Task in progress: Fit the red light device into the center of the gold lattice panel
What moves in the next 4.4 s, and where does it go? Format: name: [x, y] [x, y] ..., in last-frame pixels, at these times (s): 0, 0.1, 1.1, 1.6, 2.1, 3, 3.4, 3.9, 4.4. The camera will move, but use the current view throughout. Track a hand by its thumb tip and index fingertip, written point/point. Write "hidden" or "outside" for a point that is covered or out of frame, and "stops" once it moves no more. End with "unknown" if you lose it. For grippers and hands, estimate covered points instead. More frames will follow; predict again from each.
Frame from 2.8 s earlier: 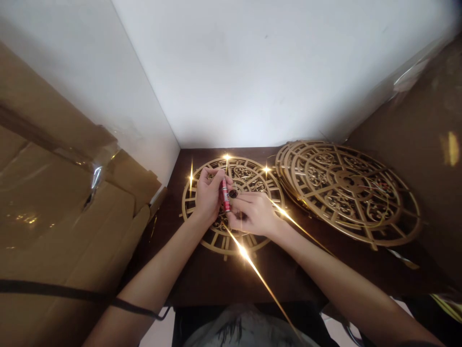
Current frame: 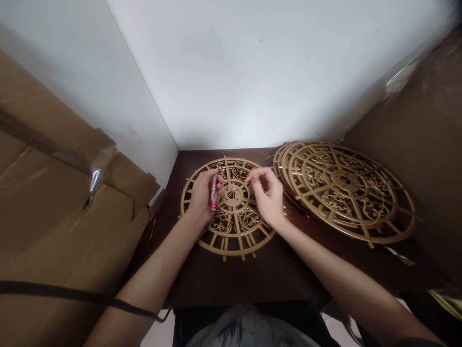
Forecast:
left hand: [218, 171]/[216, 176] [217, 171]/[216, 176] [221, 170]/[217, 177] [220, 170]/[218, 177] [221, 170]/[218, 177] [220, 171]/[219, 177] [220, 171]/[219, 177] [220, 170]/[221, 179] [229, 171]/[231, 181]
right hand: [255, 178]/[250, 178] [253, 180]/[247, 182] [237, 190]/[239, 197] [245, 179]/[245, 188] [236, 191]/[233, 196] [234, 191]/[231, 195] [242, 180]/[240, 186] stops

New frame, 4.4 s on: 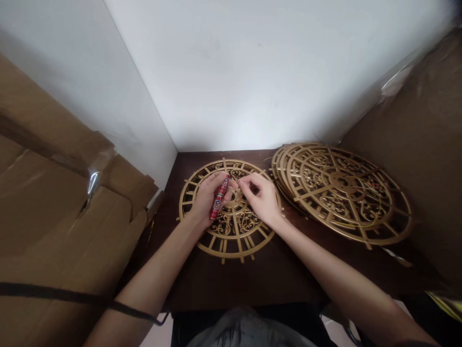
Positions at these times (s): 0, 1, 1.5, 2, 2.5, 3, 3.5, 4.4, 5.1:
red cylindrical battery: [219, 198] [208, 188] [202, 185] [222, 234] [218, 195] [219, 187] [219, 192] stops
left hand: [228, 173]/[230, 183] [208, 166]/[217, 169] [200, 164]/[209, 169] [235, 223]/[268, 233] [220, 170]/[231, 158] [217, 169]/[224, 162] [221, 171]/[225, 168] [238, 185]/[232, 174] [236, 184]/[230, 173]
right hand: [241, 183]/[238, 187] [230, 200]/[225, 202] [227, 196]/[224, 197] [227, 196]/[224, 200] [236, 193]/[232, 198] [231, 202]/[229, 209] [240, 182]/[237, 187] stops

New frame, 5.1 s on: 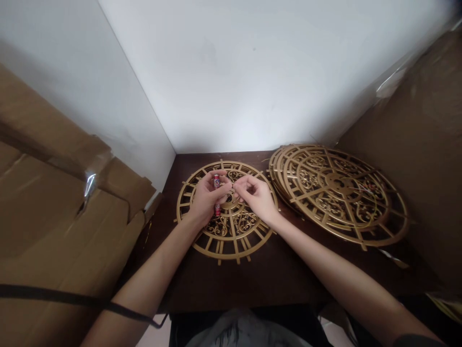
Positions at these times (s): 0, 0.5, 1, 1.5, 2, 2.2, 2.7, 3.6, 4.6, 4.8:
red cylindrical battery: [217, 196] [218, 196] [218, 197] [219, 199] [222, 206] [222, 206] [221, 207] [221, 205] [218, 201] [218, 201]
right hand: [234, 185]/[235, 189] [232, 187]/[233, 190] [236, 184]/[236, 187] [236, 182]/[237, 185] [239, 180]/[239, 182] [239, 180]/[239, 183] [237, 183]/[237, 185] [239, 182]/[239, 184] [222, 219]/[228, 222] [224, 217]/[229, 222]

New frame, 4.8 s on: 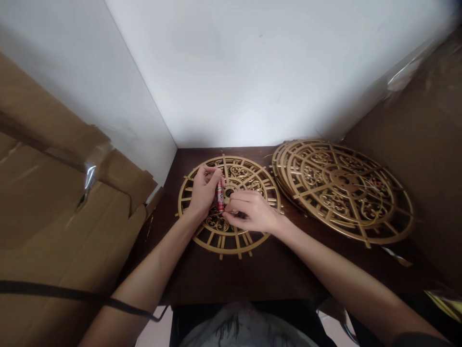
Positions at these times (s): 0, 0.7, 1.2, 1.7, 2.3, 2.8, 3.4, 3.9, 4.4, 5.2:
right hand: [226, 212]/[231, 217] [230, 209]/[238, 217] [231, 208]/[237, 216] [231, 209]/[239, 218] [230, 208]/[239, 217] [235, 195]/[230, 195] [231, 194]/[225, 187] [228, 202]/[219, 203] [229, 206]/[223, 210] [246, 183]/[245, 182]

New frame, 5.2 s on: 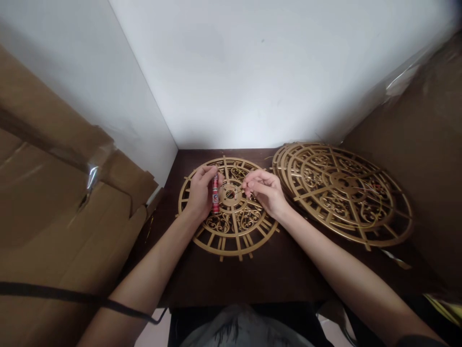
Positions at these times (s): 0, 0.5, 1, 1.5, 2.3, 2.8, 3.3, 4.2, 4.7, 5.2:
red cylindrical battery: [215, 194] [211, 196] [219, 183] hidden hidden hidden hidden hidden [216, 187] [211, 186]
left hand: [220, 168]/[215, 172] [221, 168]/[227, 168] [236, 185]/[236, 182] [227, 187]/[227, 190] [224, 186]/[222, 187] [220, 183]/[220, 185] [219, 185]/[218, 187] [219, 186]/[218, 189] stops

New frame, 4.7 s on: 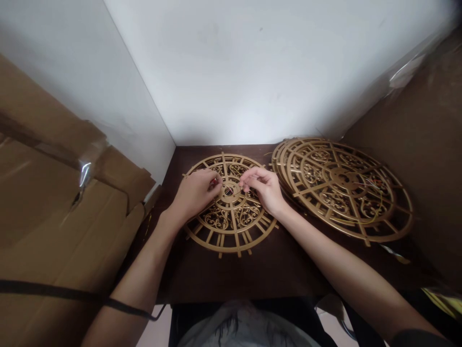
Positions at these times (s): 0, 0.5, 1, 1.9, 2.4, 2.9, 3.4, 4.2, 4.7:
red cylindrical battery: [214, 184] [209, 183] [210, 183] [212, 185] [210, 185] [211, 186] [211, 185] [220, 191] [217, 191]
left hand: [221, 185]/[221, 188] [218, 185]/[218, 188] [217, 183]/[218, 186] [217, 189]/[218, 191] [219, 188]/[218, 190] [220, 188]/[218, 190] [219, 189]/[217, 192] [223, 169]/[222, 162] [235, 176]/[231, 174]
right hand: [245, 180]/[241, 181] [243, 180]/[241, 182] [243, 180]/[240, 182] [242, 180]/[240, 182] [241, 181]/[240, 183] [242, 181]/[240, 184] [241, 181]/[238, 182] [235, 180]/[239, 175] [233, 182]/[234, 183]

